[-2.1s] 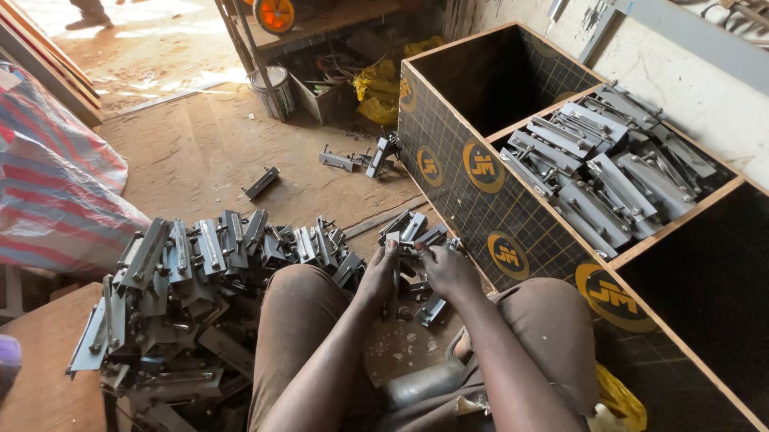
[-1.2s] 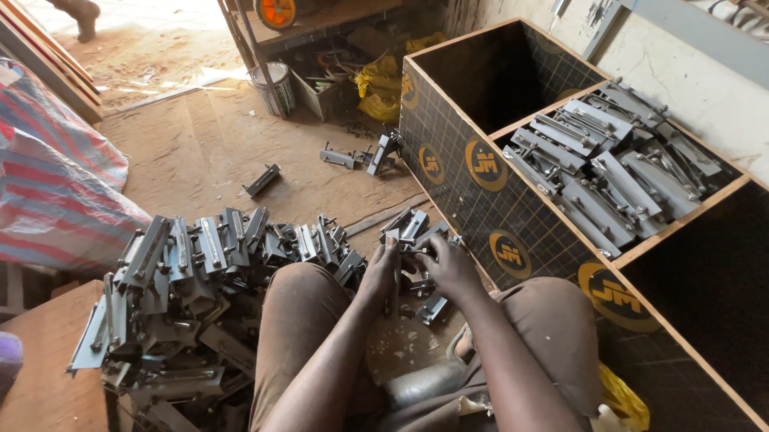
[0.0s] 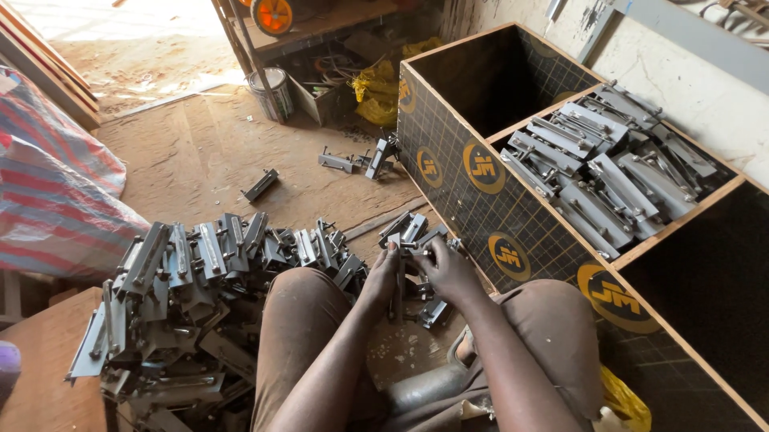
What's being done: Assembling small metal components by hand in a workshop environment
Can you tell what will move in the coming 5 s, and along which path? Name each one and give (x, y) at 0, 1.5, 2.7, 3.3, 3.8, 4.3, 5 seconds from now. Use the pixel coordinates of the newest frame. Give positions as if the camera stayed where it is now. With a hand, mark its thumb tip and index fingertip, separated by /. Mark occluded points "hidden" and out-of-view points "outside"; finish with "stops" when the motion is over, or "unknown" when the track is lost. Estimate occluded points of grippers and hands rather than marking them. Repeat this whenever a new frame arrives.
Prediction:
grey metal angle bracket with bolts: (398, 276) (405, 281) (407, 288) stops
left hand: (390, 241)/(401, 250) (380, 244)/(403, 265) (407, 245)/(424, 259) (416, 251)/(423, 260) (417, 249)/(424, 260) (424, 252)/(434, 264) (420, 250)/(427, 259)
right hand: (417, 256)/(424, 257) (422, 263)/(415, 240) (425, 245)/(429, 258) (434, 249)/(439, 272) (431, 246)/(435, 270) (426, 260)/(435, 271) (425, 256)/(435, 265)

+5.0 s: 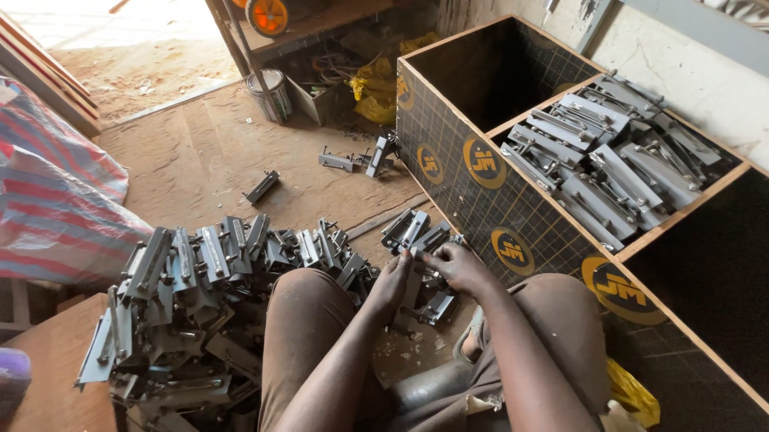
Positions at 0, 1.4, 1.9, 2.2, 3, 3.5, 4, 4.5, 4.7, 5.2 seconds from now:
grey metal angle bracket with bolts: (411, 290) (409, 290) (409, 288) (408, 287) (404, 285) (376, 276) (380, 268) stops
small metal hand tool: (425, 258) (422, 257) (423, 254) (424, 252) (424, 250) (403, 283) (408, 274) stops
left hand: (420, 247)/(428, 255) (412, 248)/(416, 254) (410, 245)/(426, 259) (402, 243)/(415, 255) (395, 243)/(409, 258) (335, 246)/(366, 255) (357, 247)/(377, 256) stops
right hand: (426, 253)/(436, 261) (424, 264)/(435, 267) (429, 245)/(435, 267) (426, 240)/(428, 264) (426, 238)/(426, 255) (399, 306)/(399, 288) (406, 285)/(402, 274) (401, 297)/(399, 280) (398, 289)/(398, 274) (402, 276)/(406, 280)

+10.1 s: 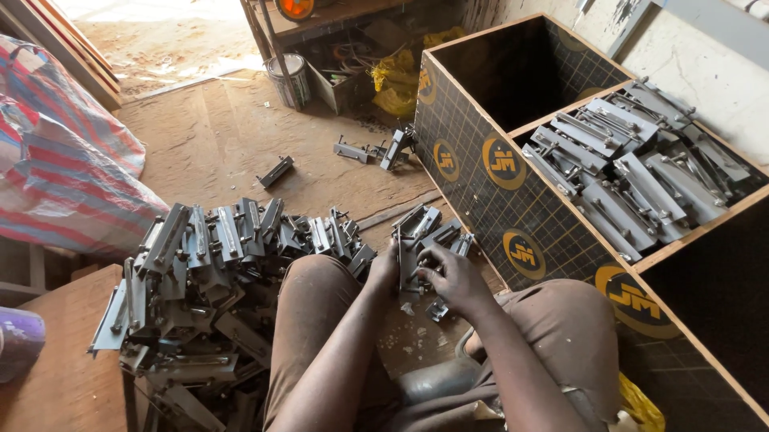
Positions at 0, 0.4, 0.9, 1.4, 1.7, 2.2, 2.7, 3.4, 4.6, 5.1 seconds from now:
right hand: (422, 273)/(418, 261) (418, 273)/(425, 270) (423, 269)/(433, 276) (416, 282)/(420, 267) (419, 268)/(425, 270) (427, 271)/(432, 280) (417, 276)/(431, 284) (424, 274)/(431, 281) (425, 269)/(433, 281) (420, 272)/(426, 275)

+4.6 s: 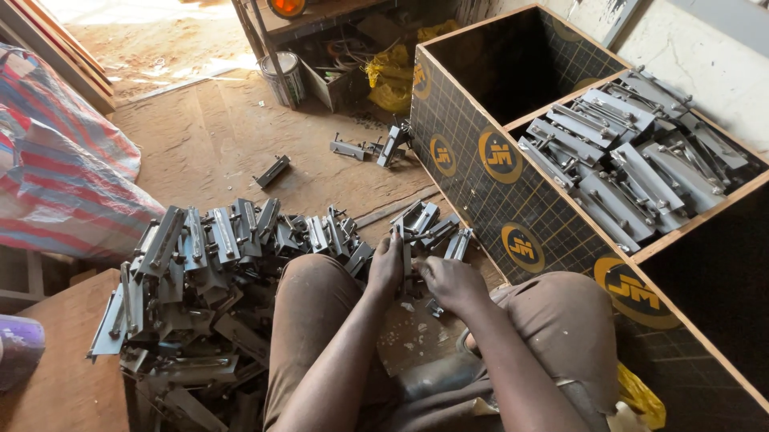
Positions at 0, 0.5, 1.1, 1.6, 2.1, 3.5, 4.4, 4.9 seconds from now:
grey metal angle bracket with bolts: (402, 256) (401, 253) (387, 255) (389, 253) (403, 253) (392, 225) (121, 310) (111, 283)
small metal hand tool: (423, 265) (421, 263) (416, 269) (414, 260) (431, 257) (401, 246) (407, 262) (424, 244)
left hand: (394, 234)/(400, 244) (390, 232)/(399, 242) (361, 233)/(379, 237) (362, 230)/(381, 237) (391, 226)/(406, 237) (371, 218)/(365, 223) (121, 274)/(75, 279) (328, 185)/(314, 169)
right hand: (421, 265)/(429, 277) (416, 268)/(423, 271) (406, 277)/(410, 269) (406, 277)/(411, 267) (426, 260)/(419, 254) (403, 266)/(407, 229) (399, 272)/(392, 253) (410, 247)/(413, 240)

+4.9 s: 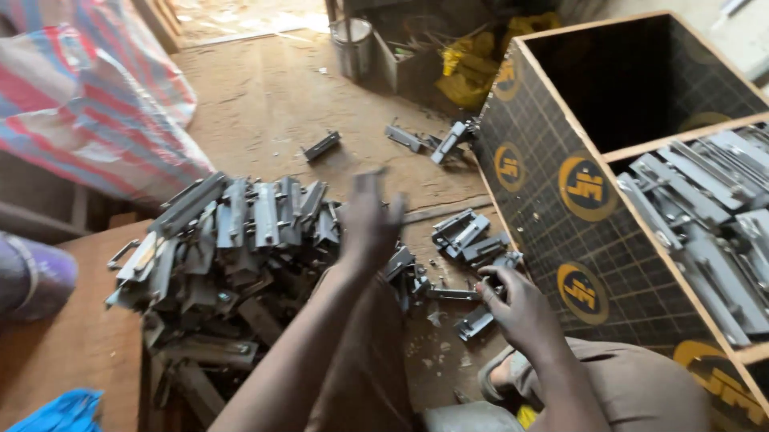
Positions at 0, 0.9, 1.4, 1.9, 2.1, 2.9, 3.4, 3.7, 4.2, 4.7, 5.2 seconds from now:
grey metal angle bracket with bolts: (453, 294) (472, 303) (479, 306) (507, 181) (487, 213) (471, 195) (469, 188) stops
small metal hand tool: (494, 284) (495, 179) (491, 186) (518, 203) (517, 200) (513, 190) (510, 191) (507, 183) stops
left hand: (400, 194)/(387, 171) (508, 178)/(509, 187) (503, 185)/(504, 191) (526, 158)/(512, 185) (490, 174)/(496, 196) (445, 165)/(482, 181) (443, 161)/(478, 176) (439, 156)/(477, 170) (435, 161)/(476, 174) (440, 157)/(475, 176) (441, 152)/(474, 176)
right hand: (478, 285)/(480, 274) (443, 269)/(447, 271) (464, 296)/(472, 297) (510, 208)/(512, 210) (495, 226)/(491, 222) (506, 185)/(508, 197) (502, 187)/(497, 183) (507, 183)/(505, 179) (502, 184)/(504, 191) (496, 176)/(494, 168) (496, 173)/(492, 201)

